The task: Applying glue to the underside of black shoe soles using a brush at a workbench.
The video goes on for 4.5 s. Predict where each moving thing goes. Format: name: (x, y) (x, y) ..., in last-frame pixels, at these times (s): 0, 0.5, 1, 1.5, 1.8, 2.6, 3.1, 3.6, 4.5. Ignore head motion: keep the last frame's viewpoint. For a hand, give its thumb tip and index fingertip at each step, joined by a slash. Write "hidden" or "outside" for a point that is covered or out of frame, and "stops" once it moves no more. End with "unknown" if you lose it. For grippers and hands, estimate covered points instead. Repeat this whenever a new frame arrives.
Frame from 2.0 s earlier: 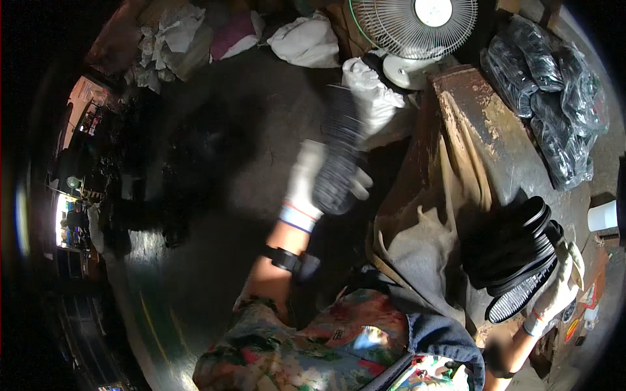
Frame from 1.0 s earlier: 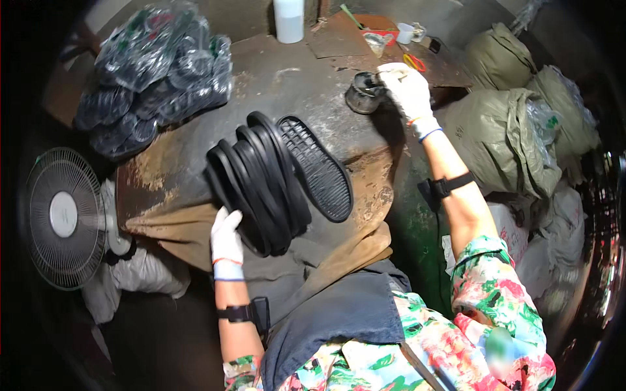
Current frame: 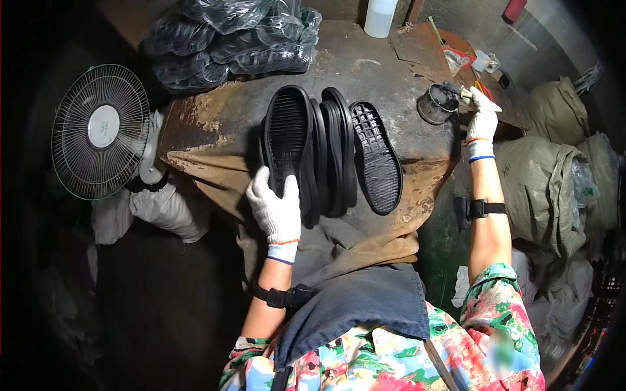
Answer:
glue brush with wooden handle: (468, 95) (470, 99) (414, 63) (388, 72) (352, 140) (404, 125) (401, 109) (389, 103) (371, 89)
black shoe sole: (287, 142) (290, 156) (292, 130) (335, 156) (337, 158) (335, 159) (336, 171) (329, 170) (328, 165)
left hand: (289, 180)/(260, 169) (268, 176)/(259, 168) (243, 144)/(314, 117) (289, 142)/(349, 151) (300, 153)/(345, 141) (292, 150)/(326, 157) (292, 156)/(346, 168) (290, 156)/(341, 156) (293, 153)/(347, 148)
right hand: (478, 93)/(472, 86) (481, 100)/(477, 93) (410, 80)/(419, 61) (390, 74)/(382, 59) (354, 144)/(349, 134) (395, 130)/(392, 120) (388, 111)/(387, 102) (377, 102)/(380, 98) (366, 97)/(360, 85)

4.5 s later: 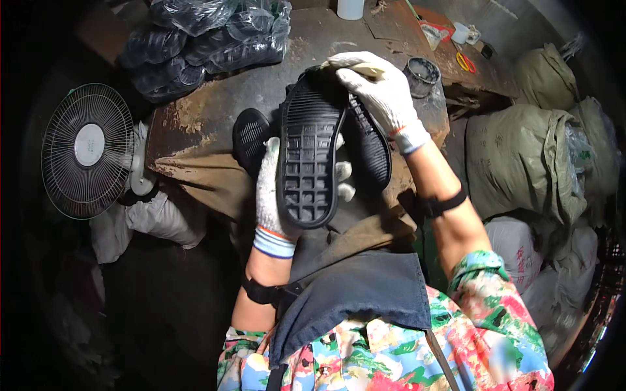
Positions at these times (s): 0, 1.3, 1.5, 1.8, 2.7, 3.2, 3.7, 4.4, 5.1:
glue brush with wooden handle: (344, 68) (323, 146) (340, 89) (334, 112) (277, 106) (268, 125) (281, 228) (299, 172) (351, 111)
black shoe sole: (310, 150) (280, 135) (283, 149) (281, 153) (270, 157) (274, 157) (247, 148) (252, 140) hidden
left hand: (273, 142)/(326, 130) (255, 149)/(261, 130) (255, 151)/(283, 144) (237, 153)/(287, 150) (231, 161)/(281, 143) (234, 163)/(280, 142) (205, 161)/(257, 129) (241, 185)/(249, 176) (150, 244)/(149, 226)
right hand: (340, 77)/(332, 66) (304, 160)/(301, 146) (330, 93)/(331, 83) (325, 114)/(321, 106) (269, 113)/(261, 100) (267, 137)/(254, 126) (285, 234)/(266, 228) (288, 189)/(282, 173) (358, 115)/(351, 103)

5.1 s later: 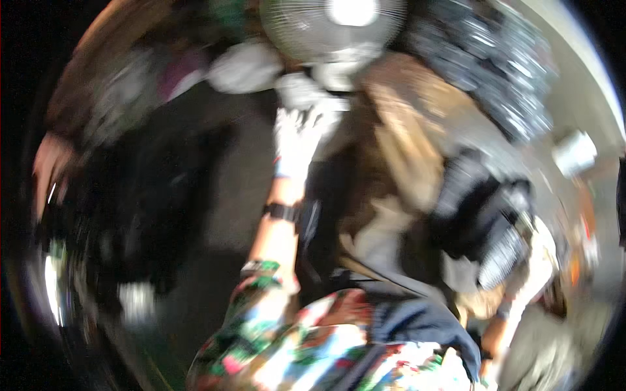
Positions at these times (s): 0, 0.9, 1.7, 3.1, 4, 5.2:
glue brush with wooden handle: (540, 239) (568, 259) (567, 273) (516, 256) (565, 219) (535, 219)
black shoe sole: hidden (454, 181) (434, 134) (513, 198) (509, 234) (500, 218)
left hand: (319, 119)/(331, 109) (453, 187)/(446, 164) (440, 153)/(435, 132) (513, 182)/(523, 206) (510, 213)/(513, 239) (494, 193)/(517, 218)
right hand: (542, 247)/(542, 235) (566, 254)/(566, 256) (574, 277)/(574, 272) (513, 265)/(518, 256) (560, 216)/(563, 211) (529, 223)/(532, 213)

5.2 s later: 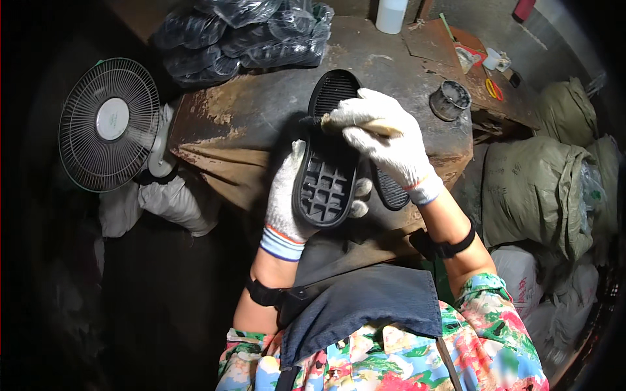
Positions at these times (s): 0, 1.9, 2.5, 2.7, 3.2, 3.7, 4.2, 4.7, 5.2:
glue brush with wooden handle: (347, 124) (386, 83) (431, 133) (416, 149) (393, 144) (485, 90) (451, 91) (467, 89) (467, 94)
black shoe sole: hidden hidden (317, 163) (314, 167) (319, 154) (298, 161) (310, 149) (278, 152) (303, 135)
black shoe sole: (338, 152) (338, 152) (338, 152) (338, 152) (351, 144) (340, 138) (312, 136) stops
black shoe sole: (387, 176) (387, 176) (387, 176) (387, 176) (379, 151) (364, 149) stops
left hand: (292, 146)/(339, 137) (134, 331)/(130, 296) (309, 163)/(315, 155) (315, 162)/(328, 158) (317, 144)/(331, 147) (286, 150)/(280, 134) (288, 151)/(287, 133) (281, 145)/(294, 138) (291, 151)/(290, 131)
right hand: (344, 135)/(336, 124) (371, 84)/(363, 77) (440, 133)/(435, 124) (428, 148)/(422, 140) (397, 148)/(396, 130) (486, 90)/(484, 82) (445, 90)/(450, 91) (473, 88)/(468, 85) (476, 91)/(470, 85)

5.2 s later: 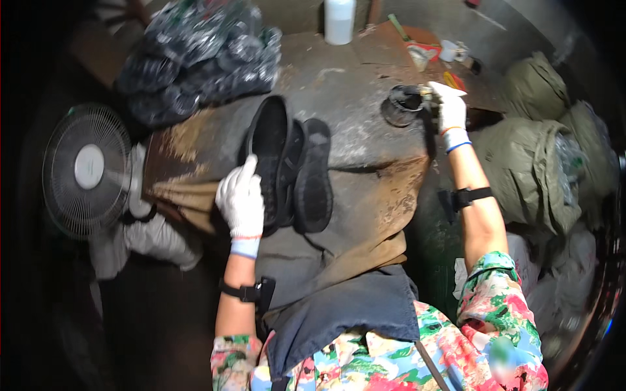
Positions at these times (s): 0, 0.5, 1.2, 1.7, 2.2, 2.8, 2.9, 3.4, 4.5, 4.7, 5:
glue brush with wooden handle: (428, 94) (433, 84) (345, 103) (344, 208) (375, 114) (339, 85) (349, 81) (344, 102) (296, 214) (340, 157) (345, 123)
black shoe sole: (266, 161) (263, 144) (322, 171) (301, 149) (315, 168) (308, 171) (305, 171) (309, 174) (265, 154) (272, 157) (287, 218)
left hand: (257, 179)/(253, 159) (233, 155)/(270, 133) (280, 161)/(335, 161) (256, 139)/(306, 142) (287, 163)/(317, 172) (266, 164)/(323, 161) (262, 161)/(318, 156) (273, 170)/(325, 161) (218, 170)/(252, 164) (288, 190)/(295, 172) (271, 225)/(282, 209)
right hand: (436, 89)/(430, 84) (433, 91)/(434, 82) (342, 100)/(335, 96) (341, 217)/(337, 203) (367, 117)/(365, 111) (330, 90)/(331, 82) (340, 85)/(341, 79) (332, 112)/(328, 101) (289, 229)/(282, 218) (324, 170)/(319, 157) (346, 122)/(338, 116)

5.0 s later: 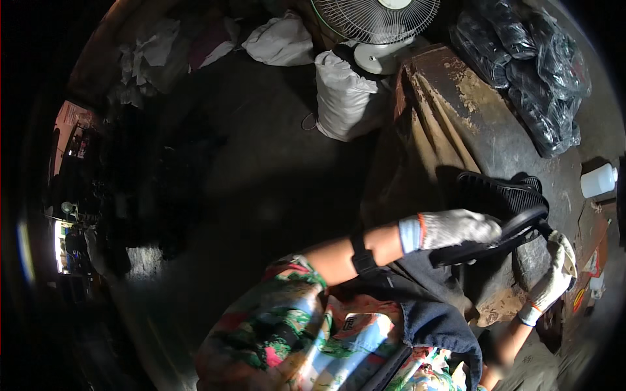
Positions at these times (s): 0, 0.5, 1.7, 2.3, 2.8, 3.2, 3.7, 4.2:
glue brush with wooden handle: (560, 246) (565, 263) (576, 294) (582, 251) (554, 261) (531, 283) (561, 270) (578, 238)
black shoe sole: (497, 194) (497, 194) (520, 184) (517, 242) (520, 233) (528, 216) (511, 236) (508, 234)
left hand: (487, 230)/(495, 229) (274, 77)/(306, 71) (536, 180)/(548, 207) (542, 222)/(541, 258) (534, 215)/(548, 250) (541, 202)/(541, 223) (533, 231)/(527, 250) (529, 215)/(534, 254)
right hand: (562, 248)/(562, 237) (567, 272)/(570, 258) (581, 297)/(582, 291) (582, 256)/(586, 247) (550, 263)/(555, 257) (526, 283)/(535, 274) (557, 265)/(564, 261) (573, 237)/(578, 232)

